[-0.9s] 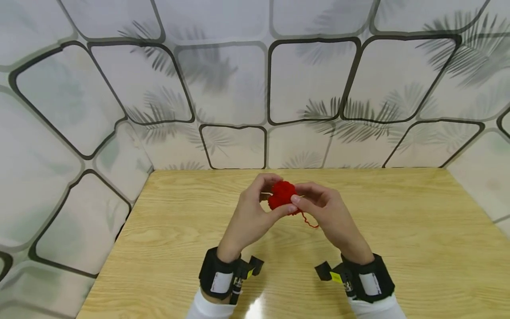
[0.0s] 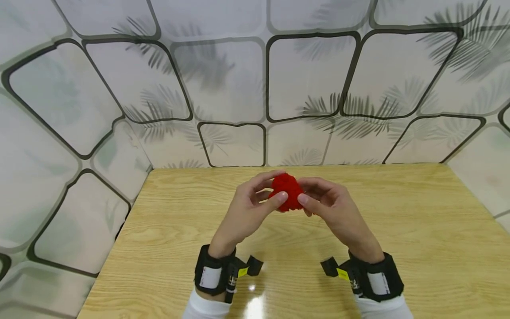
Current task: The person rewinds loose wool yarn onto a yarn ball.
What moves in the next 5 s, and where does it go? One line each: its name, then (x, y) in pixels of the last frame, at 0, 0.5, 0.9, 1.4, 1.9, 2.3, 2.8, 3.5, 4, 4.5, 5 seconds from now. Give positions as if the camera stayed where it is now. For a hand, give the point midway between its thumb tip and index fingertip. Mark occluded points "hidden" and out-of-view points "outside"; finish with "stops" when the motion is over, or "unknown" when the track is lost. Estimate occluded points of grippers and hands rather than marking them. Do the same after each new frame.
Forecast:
red yarn ball: (287, 191) (266, 179) (271, 184) (270, 181) (270, 178) (274, 182) (276, 196) (285, 197) (272, 182) (281, 199) (286, 222)
loose red yarn bundle: (329, 218) (329, 218) (329, 218) hidden hidden hidden hidden hidden hidden (310, 239) (318, 231)
left hand: (283, 184) (262, 174) (269, 179) (269, 177) (265, 178) (266, 179) (276, 190) (280, 194) (272, 179) (284, 193) (290, 218)
right hand: (299, 193) (303, 203) (302, 204) (297, 208) (296, 209) (296, 210) (305, 202) (301, 199) (291, 211) (296, 212) (304, 206)

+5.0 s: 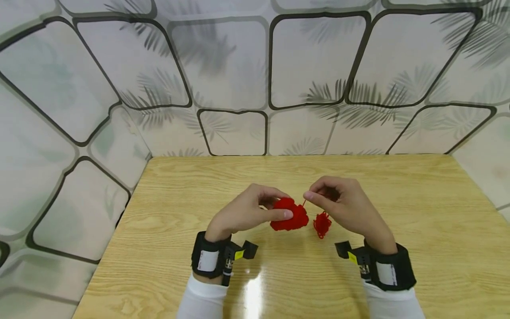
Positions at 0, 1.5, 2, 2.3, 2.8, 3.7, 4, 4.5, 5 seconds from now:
red yarn ball: (288, 214) (208, 162) (228, 167) (293, 204) (300, 215) (282, 174) (293, 163) (289, 148) (281, 141)
loose red yarn bundle: (322, 224) (362, 221) (386, 226) (393, 226) (393, 226) (393, 226) (393, 226) (393, 226) (368, 224)
left hand: (292, 209) (202, 150) (227, 157) (288, 193) (296, 205) (284, 169) (291, 156) (282, 140) (279, 136)
right hand: (306, 198) (337, 200) (351, 204) (292, 197) (300, 192) (297, 186) (302, 156) (297, 148) (290, 160)

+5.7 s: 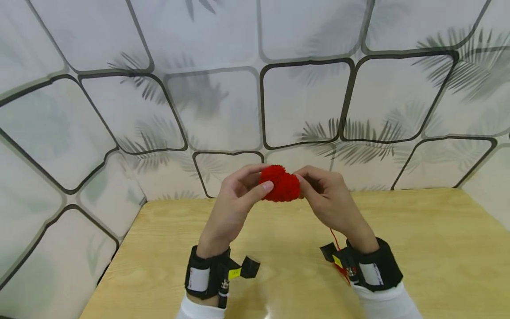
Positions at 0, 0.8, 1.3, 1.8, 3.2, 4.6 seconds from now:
red yarn ball: (280, 183) (273, 173) (286, 201) (266, 172) (266, 169) (274, 187)
loose red yarn bundle: (342, 268) (307, 254) (307, 245) (286, 230) (284, 244) (303, 219)
left hand: (272, 177) (265, 171) (282, 191) (259, 168) (261, 165) (271, 182)
right hand: (291, 184) (279, 206) (291, 189) (277, 200) (280, 195) (284, 194)

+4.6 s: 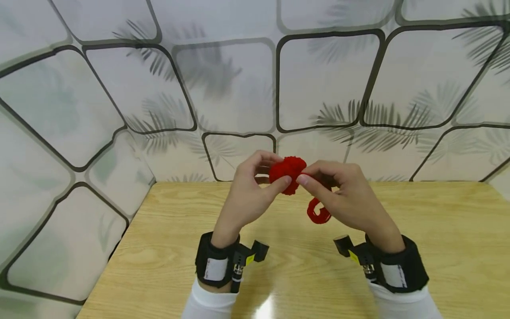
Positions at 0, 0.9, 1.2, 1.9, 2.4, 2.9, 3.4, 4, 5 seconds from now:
red yarn ball: (288, 175) (302, 198) (290, 172) (268, 157) (272, 161) (273, 165) (276, 167) (273, 165) (291, 182)
loose red yarn bundle: (320, 210) (328, 205) (321, 215) (316, 237) (316, 237) (316, 237) (316, 237) (312, 232) (316, 230)
left hand: (285, 169) (298, 179) (284, 165) (268, 150) (273, 157) (272, 157) (272, 159) (271, 159) (283, 174)
right hand: (299, 183) (305, 176) (303, 182) (304, 181) (303, 179) (295, 188) (303, 183) (309, 178) (313, 170)

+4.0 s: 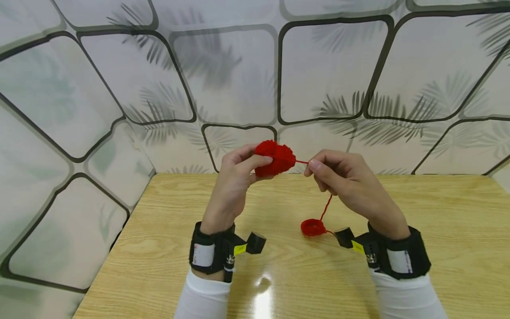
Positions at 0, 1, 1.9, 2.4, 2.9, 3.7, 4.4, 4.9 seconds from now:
red yarn ball: (274, 159) (292, 177) (291, 169) (294, 164) (302, 162) (274, 140) (302, 195) (292, 159)
loose red yarn bundle: (313, 228) (316, 226) (330, 220) (317, 222) (311, 221) (311, 217) (331, 203) (324, 200)
left hand: (271, 153) (284, 169) (287, 165) (289, 162) (294, 157) (272, 138) (304, 188) (285, 156)
right hand: (310, 173) (315, 165) (333, 150) (318, 157) (301, 159) (291, 179) (311, 172) (304, 177)

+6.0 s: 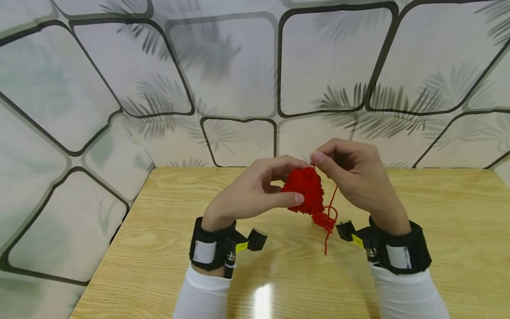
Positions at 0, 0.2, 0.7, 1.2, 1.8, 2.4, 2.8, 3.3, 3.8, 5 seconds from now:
red yarn ball: (303, 190) (308, 180) (291, 150) (274, 142) (292, 173) (289, 169) (257, 131) (275, 146) (305, 179) (283, 147)
loose red yarn bundle: (324, 219) (322, 218) (317, 216) (315, 216) (331, 211) (318, 208) (317, 212) (327, 209) (337, 196) (323, 198)
left hand: (307, 183) (303, 174) (288, 142) (276, 137) (297, 169) (287, 160) (252, 129) (276, 143) (306, 174) (285, 144)
right hand: (315, 163) (312, 160) (300, 164) (295, 174) (310, 167) (306, 164) (290, 182) (297, 177) (317, 158) (303, 171)

